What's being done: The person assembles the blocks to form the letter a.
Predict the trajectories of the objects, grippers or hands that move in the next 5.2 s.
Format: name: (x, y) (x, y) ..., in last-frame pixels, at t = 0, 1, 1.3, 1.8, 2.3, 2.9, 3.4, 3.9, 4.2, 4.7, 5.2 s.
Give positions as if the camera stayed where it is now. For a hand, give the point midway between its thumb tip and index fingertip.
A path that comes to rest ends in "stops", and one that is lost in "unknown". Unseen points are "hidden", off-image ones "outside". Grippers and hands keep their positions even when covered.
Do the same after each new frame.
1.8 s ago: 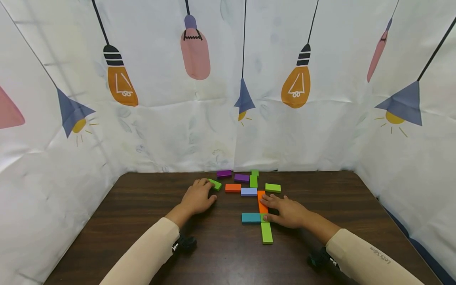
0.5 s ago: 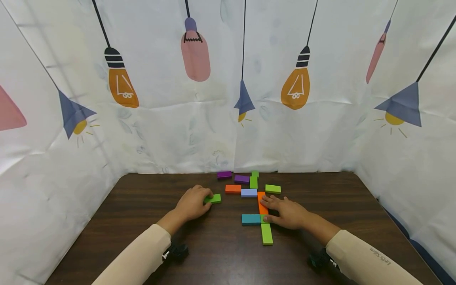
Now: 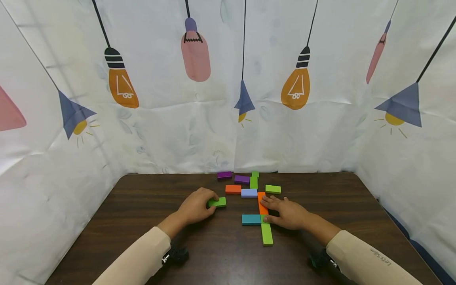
green block: (217, 203) (229, 214) (230, 217) (232, 219) stops
left hand: (209, 206) (221, 218) (222, 221) (224, 224) (225, 224) (226, 224) (224, 214) (215, 197) (214, 192) (214, 189) (214, 188)

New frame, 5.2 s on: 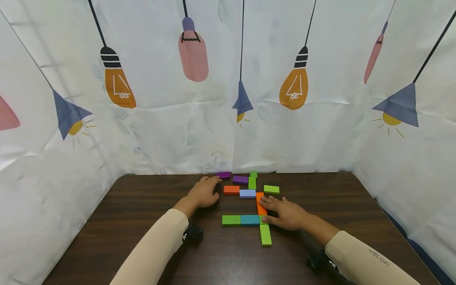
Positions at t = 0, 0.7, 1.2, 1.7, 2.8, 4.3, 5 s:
dark magenta-purple block: (224, 175) (218, 181) (215, 188) (213, 193) (215, 209) (216, 229) (217, 231)
left hand: (212, 188) (208, 188) (207, 193) (206, 198) (207, 213) (209, 234) (210, 237)

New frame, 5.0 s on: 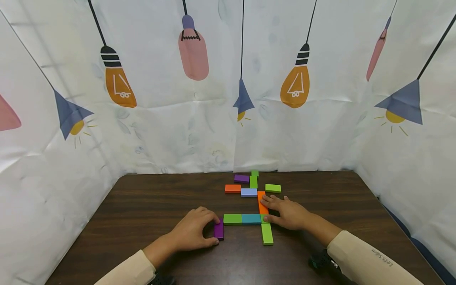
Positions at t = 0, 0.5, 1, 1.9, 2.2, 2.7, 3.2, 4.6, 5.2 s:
violet block: (242, 178) (242, 178) (242, 178) (242, 178) (242, 178) (242, 178) (242, 179) (210, 182) (208, 191)
left hand: (211, 236) (212, 234) (211, 215) (227, 193) (232, 191) (235, 189) (236, 189) (203, 188) (200, 196)

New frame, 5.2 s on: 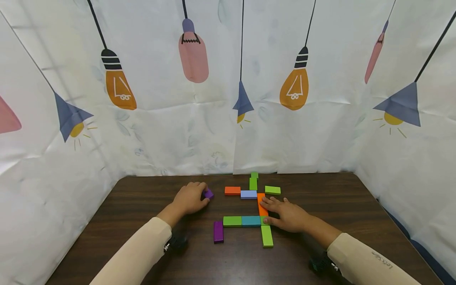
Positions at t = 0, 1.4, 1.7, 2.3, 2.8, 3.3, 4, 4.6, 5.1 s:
violet block: (207, 192) (209, 211) (213, 217) (217, 229) (222, 239) (224, 247) (224, 255) (223, 258) (227, 254)
left hand: (200, 197) (201, 216) (205, 224) (210, 236) (214, 246) (216, 254) (217, 264) (214, 263) (214, 257)

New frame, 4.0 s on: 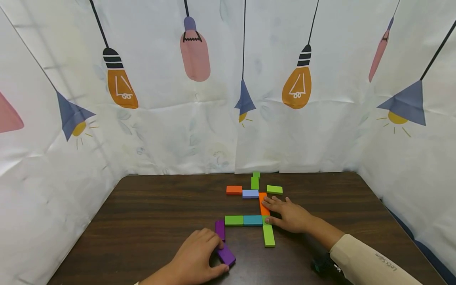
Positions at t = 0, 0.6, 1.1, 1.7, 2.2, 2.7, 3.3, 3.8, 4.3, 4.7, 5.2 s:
left hand: (218, 263) (215, 263) (215, 257) (216, 252) stops

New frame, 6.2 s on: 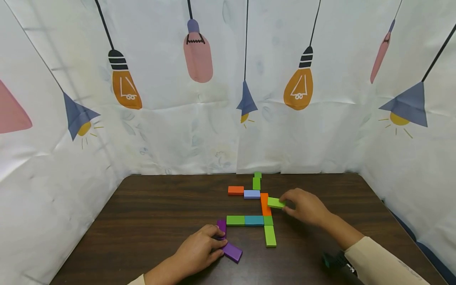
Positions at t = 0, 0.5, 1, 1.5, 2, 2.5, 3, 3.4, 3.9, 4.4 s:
lime green block: (276, 203) (270, 214) (265, 224) (262, 232) (260, 240) (257, 248) (255, 253) stops
right hand: (276, 209) (270, 219) (265, 229) (261, 238) (259, 246) (257, 253) (255, 258) (253, 260) stops

